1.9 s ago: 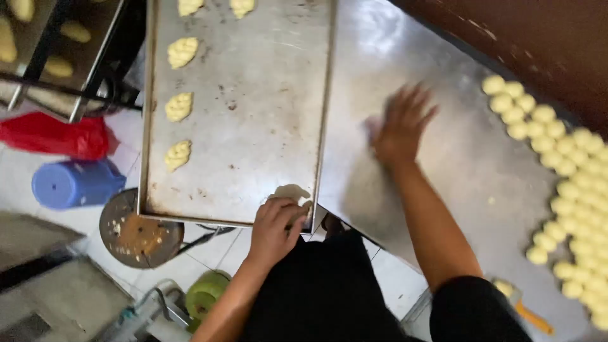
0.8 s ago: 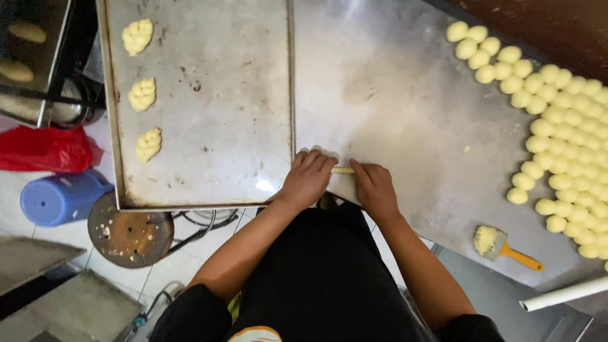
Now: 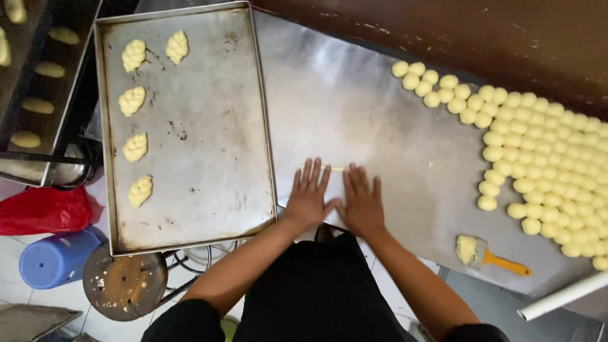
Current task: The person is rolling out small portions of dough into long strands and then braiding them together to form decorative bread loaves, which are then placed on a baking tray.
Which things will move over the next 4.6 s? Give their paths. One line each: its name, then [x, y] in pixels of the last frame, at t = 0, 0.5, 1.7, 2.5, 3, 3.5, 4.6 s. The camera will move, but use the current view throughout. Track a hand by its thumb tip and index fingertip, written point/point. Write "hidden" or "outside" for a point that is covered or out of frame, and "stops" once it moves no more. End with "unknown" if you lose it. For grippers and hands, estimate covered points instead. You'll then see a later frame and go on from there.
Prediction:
dough strand: [337, 169] [338, 161] [322, 161] stops
dough strand: hidden hidden hidden [345, 138] [362, 200] [374, 179] [344, 173]
left hand: [340, 201]/[329, 167] [308, 171]/[309, 164] [296, 215]/[302, 195] [311, 204]/[319, 185] [347, 201]/[351, 194] [372, 192]/[369, 162] [339, 206]/[337, 199]
right hand: [337, 202]/[345, 172] [366, 157]/[368, 156] [327, 194]/[337, 166] [340, 131]/[376, 107] [386, 208]/[380, 196] [372, 193]/[393, 165] [356, 144]/[352, 142]

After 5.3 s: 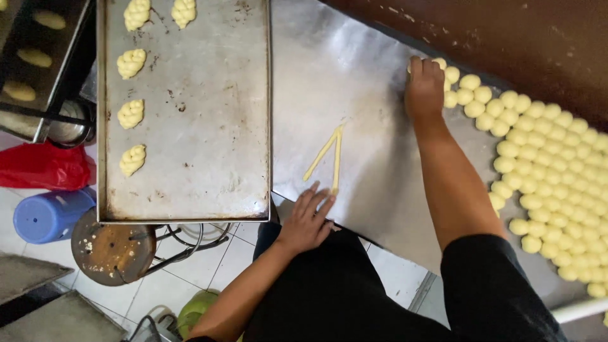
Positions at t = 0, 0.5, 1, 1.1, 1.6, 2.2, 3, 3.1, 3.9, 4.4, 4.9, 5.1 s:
dough strand: [414, 66] [387, 200] [373, 210] [379, 197] [380, 202] [397, 177] [396, 198] [405, 195] [343, 167] [338, 158] [340, 160] [342, 161]
left hand: [333, 222]/[333, 197] [338, 186]/[331, 162] [342, 182]/[334, 159] [342, 183]/[332, 163] [346, 183]/[335, 162] [382, 173]/[394, 167] [391, 239]/[387, 192] [391, 220]/[395, 178] [330, 193]/[329, 183] [324, 188]/[324, 180] [314, 184]/[303, 169] [311, 179]/[306, 173]
right hand: [422, 76]/[414, 62] [352, 226]/[364, 201] [330, 227]/[365, 200] [350, 202]/[378, 179] [347, 210]/[378, 183] [413, 190]/[413, 175] [384, 232]/[414, 212] [391, 219]/[430, 200] [362, 148]/[362, 143] [345, 122]/[359, 117] [331, 187]/[342, 183] [335, 188]/[345, 189]

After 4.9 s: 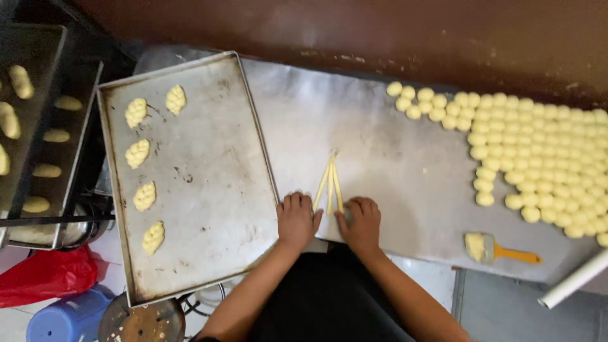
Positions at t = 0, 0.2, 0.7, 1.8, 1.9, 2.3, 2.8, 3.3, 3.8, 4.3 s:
left hand: [321, 214]/[308, 202] [317, 209]/[312, 206] [321, 141]/[318, 140] [349, 196]/[350, 187] [362, 192]/[361, 180] [371, 199]/[366, 184] [290, 162]/[289, 162] [322, 163]/[322, 161] [364, 189]/[359, 168] [302, 172]/[302, 168]
right hand: [337, 212]/[346, 206] [341, 212]/[350, 210] [358, 154]/[366, 143] [353, 146]/[360, 135] [350, 142]/[350, 139] [360, 171]/[359, 166] [317, 188]/[317, 174] [307, 188]/[305, 178] [376, 159]/[376, 160] [330, 190]/[326, 182]

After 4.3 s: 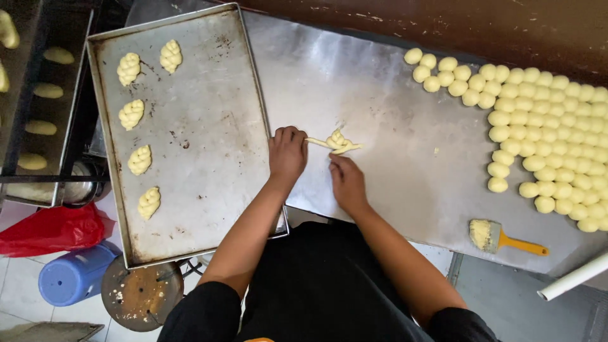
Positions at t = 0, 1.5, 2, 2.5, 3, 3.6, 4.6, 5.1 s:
braided dough loaf: [337, 143] [335, 146] [336, 146] [336, 147] [335, 145] [333, 145] [166, 89] [151, 85]
left hand: [305, 144]/[304, 139] [331, 182]/[336, 168] [328, 172]/[328, 163] [330, 174]/[335, 170] [326, 179]/[334, 171] [338, 161]/[331, 164] [179, 101]/[160, 83] [115, 119]/[86, 102]
right hand: [333, 165]/[329, 156] [341, 164]/[342, 162] [348, 175]/[338, 168] [348, 181]/[342, 177] [344, 179]/[336, 167] [332, 131]/[326, 128] [179, 85]/[180, 79] [126, 97]/[120, 92]

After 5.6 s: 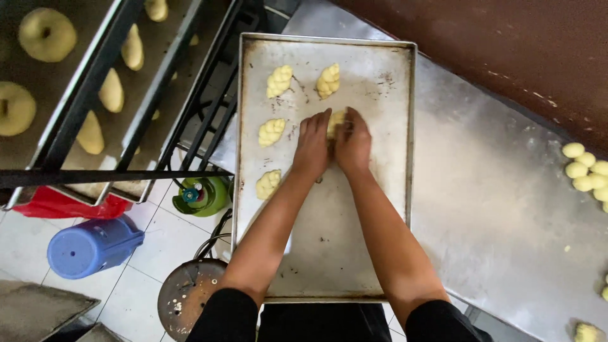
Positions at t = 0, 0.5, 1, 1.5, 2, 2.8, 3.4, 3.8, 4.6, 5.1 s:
braided dough loaf: [335, 123] [343, 127] [346, 128] [346, 128] [346, 128] [346, 128] [348, 130] [352, 126] [333, 126] [333, 126]
braided dough loaf: [279, 81] [279, 81] [279, 81] [280, 76] [298, 77] stops
braided dough loaf: [328, 81] [328, 81] [356, 73] [350, 76] [351, 78] stops
braided dough loaf: [271, 131] [271, 131] [271, 131] [271, 131] [271, 131] [272, 130] [284, 130] stops
braided dough loaf: [268, 183] [268, 183] [268, 183] [268, 183] [268, 183] [268, 183] [268, 183] [268, 183] [271, 184] [368, 150]
left hand: [326, 140]/[329, 111] [342, 132]/[340, 107] [348, 84]/[349, 58] [287, 88]/[280, 56] [300, 92]/[293, 66] [275, 144]/[270, 114] [316, 145]/[312, 117] [346, 137]/[351, 113] [278, 201]/[265, 174] [371, 164]/[369, 140]
right hand: [342, 126]/[349, 111] [356, 108]/[357, 99] [362, 82]/[366, 65] [292, 78]/[295, 60] [353, 94]/[354, 79] [283, 136]/[284, 116] [353, 141]/[361, 124] [356, 135]/[367, 118] [289, 185]/[287, 169] [378, 163]/[381, 145]

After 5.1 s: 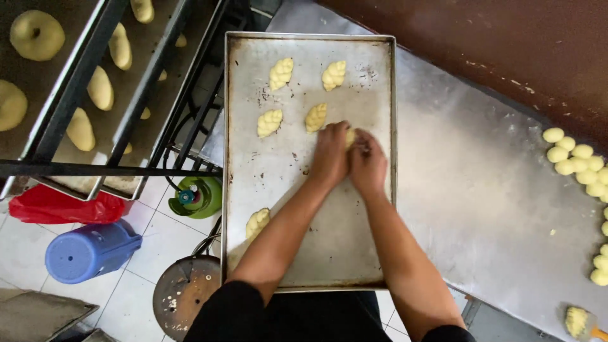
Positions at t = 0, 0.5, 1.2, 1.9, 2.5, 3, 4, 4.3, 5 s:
braided dough loaf: [257, 223] [264, 178] [260, 184] stops
small dough piece: hidden hidden hidden [578, 158] [475, 244] [497, 227] [478, 254] [470, 245] [507, 224]
left hand: [351, 150]/[348, 126] [282, 198]/[275, 181] [265, 195]/[256, 176] [308, 235]/[299, 220] [434, 266]/[435, 251] [411, 269]/[413, 256] [460, 251]/[467, 247] [486, 292]/[491, 257] [501, 243]/[505, 212]
right hand: [357, 149]/[359, 130] [324, 184]/[319, 173] [267, 192]/[263, 176] [553, 172]/[566, 154] [471, 279]/[469, 264] [463, 216]/[500, 196] [493, 268]/[491, 259] [471, 273]/[483, 250] [495, 241]/[521, 220]

